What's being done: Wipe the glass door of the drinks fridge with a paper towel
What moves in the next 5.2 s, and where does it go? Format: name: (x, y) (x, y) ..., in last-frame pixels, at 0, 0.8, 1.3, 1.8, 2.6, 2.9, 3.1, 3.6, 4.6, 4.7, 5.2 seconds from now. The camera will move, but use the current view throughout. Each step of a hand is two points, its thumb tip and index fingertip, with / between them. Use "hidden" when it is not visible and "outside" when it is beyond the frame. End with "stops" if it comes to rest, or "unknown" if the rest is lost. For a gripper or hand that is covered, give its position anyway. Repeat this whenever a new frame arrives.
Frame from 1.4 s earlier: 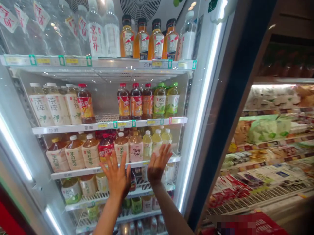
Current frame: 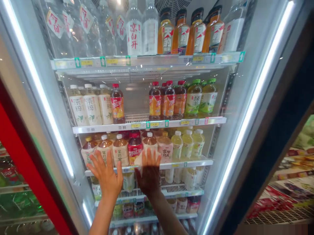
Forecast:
white paper towel: (144, 161) (127, 163) (161, 151) (176, 148) (202, 171) (186, 175) (163, 179) (146, 179) (125, 167) (123, 166) (157, 151)
left hand: (118, 162)/(108, 151) (102, 168)/(94, 155) (115, 162)/(106, 150) (147, 160)/(143, 147) (164, 172)/(165, 159) (150, 180)/(150, 169) (143, 181)/(141, 170) (126, 183)/(124, 174) (105, 178)/(102, 166) (106, 176)/(103, 164) (126, 164)/(124, 152)
right hand: (138, 166)/(145, 150) (122, 166)/(131, 151) (150, 156)/(164, 145) (168, 153)/(185, 140) (192, 174)/(208, 165) (175, 179)/(187, 169) (160, 183)/(169, 171) (142, 183)/(146, 172) unknown

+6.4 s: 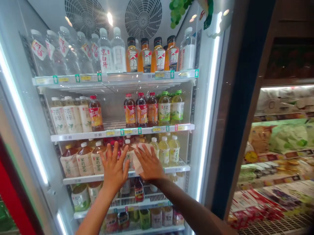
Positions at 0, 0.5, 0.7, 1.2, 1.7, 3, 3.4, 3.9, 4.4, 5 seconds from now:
white paper towel: (139, 160) (99, 141) (79, 149) (109, 164) (122, 186) (172, 189) (146, 189) (120, 193) (94, 190) (93, 187)
left hand: (126, 159)/(126, 146) (78, 145)/(73, 131) (69, 146)/(61, 131) (91, 174)/(87, 163) (109, 197)/(110, 188) (154, 191)/(158, 180) (131, 190)/(131, 178) (100, 191)/(97, 179) (81, 193)/(76, 182) (79, 193)/(72, 183)
right hand: (136, 161)/(136, 143) (98, 156)/(85, 138) (81, 154)/(68, 134) (107, 173)/(100, 160) (125, 193)/(120, 179) (168, 187)/(176, 177) (147, 184)/(155, 171) (119, 191)/(120, 179) (96, 193)/(93, 179) (93, 191)/(92, 178)

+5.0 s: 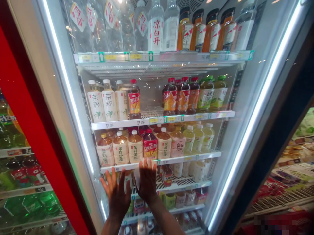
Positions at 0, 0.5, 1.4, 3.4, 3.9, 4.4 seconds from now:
white paper towel: (140, 175) (158, 177) hidden (136, 172) (134, 187) (169, 168)
left hand: (126, 181)/(123, 171) (143, 177)/(142, 166) (187, 170)/(191, 158) (123, 181)/(122, 171) (123, 180)/(121, 170) (150, 173)/(153, 162)
right hand: (138, 179)/(140, 166) (158, 176)/(155, 163) (208, 168)/(212, 155) (135, 175)/(133, 163) (139, 182)/(133, 170) (167, 171)/(169, 160)

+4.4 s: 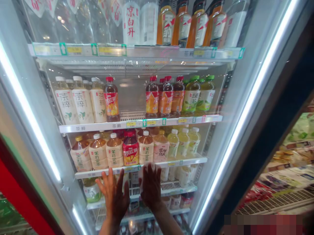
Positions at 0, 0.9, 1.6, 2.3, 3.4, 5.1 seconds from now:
white paper towel: (144, 178) (216, 152) (167, 153) (114, 142) (138, 58) (90, 133)
left hand: (124, 182)/(123, 172) (164, 174)/(171, 165) (128, 156)/(133, 143) (92, 134)/(85, 115) (119, 121)/(114, 99) unknown
right hand: (143, 180)/(143, 170) (199, 162)/(213, 152) (161, 160)/(161, 143) (113, 151)/(105, 127) (135, 88)/(123, 62) (102, 129)/(82, 125)

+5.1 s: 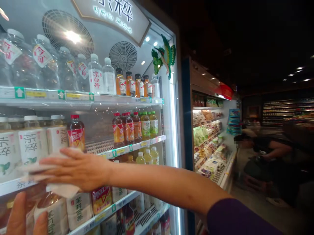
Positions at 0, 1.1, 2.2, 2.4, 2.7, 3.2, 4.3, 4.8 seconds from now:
white paper towel: (56, 181) (113, 120) (162, 104) (148, 134) (139, 102) (59, 136) (102, 134) (141, 156)
right hand: (73, 172)/(43, 175) (107, 141)/(99, 123) (152, 122)/(156, 102) (149, 142)/(143, 120) (131, 125)/(130, 100) (68, 144)/(44, 116) (98, 145)/(94, 122) (138, 161)/(135, 141)

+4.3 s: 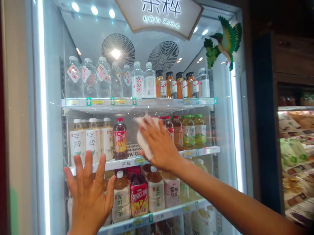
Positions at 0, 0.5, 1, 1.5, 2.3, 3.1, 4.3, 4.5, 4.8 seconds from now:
white paper towel: (146, 136) (190, 168) (212, 142) (192, 164) (136, 205) outside (222, 199) (227, 209) (214, 217)
right hand: (142, 147)/(139, 124) (183, 173)/(181, 149) (198, 165)/(210, 143) (176, 174)/(190, 153) (125, 217)/(133, 191) outside/(128, 220) (210, 210)/(222, 194) (217, 211)/(230, 196) (206, 213)/(219, 196)

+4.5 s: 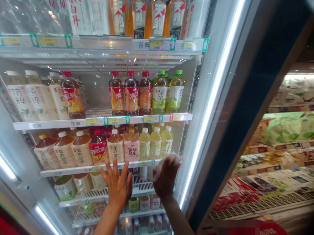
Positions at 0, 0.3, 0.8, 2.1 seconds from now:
white paper towel: (162, 167) (146, 171) (133, 158) (25, 123)
left hand: (128, 173)/(127, 163) (122, 173)/(119, 163) unknown
right hand: (156, 167)/(169, 158) (145, 168)/(156, 157) (123, 162)/(134, 151) (37, 130)/(7, 111)

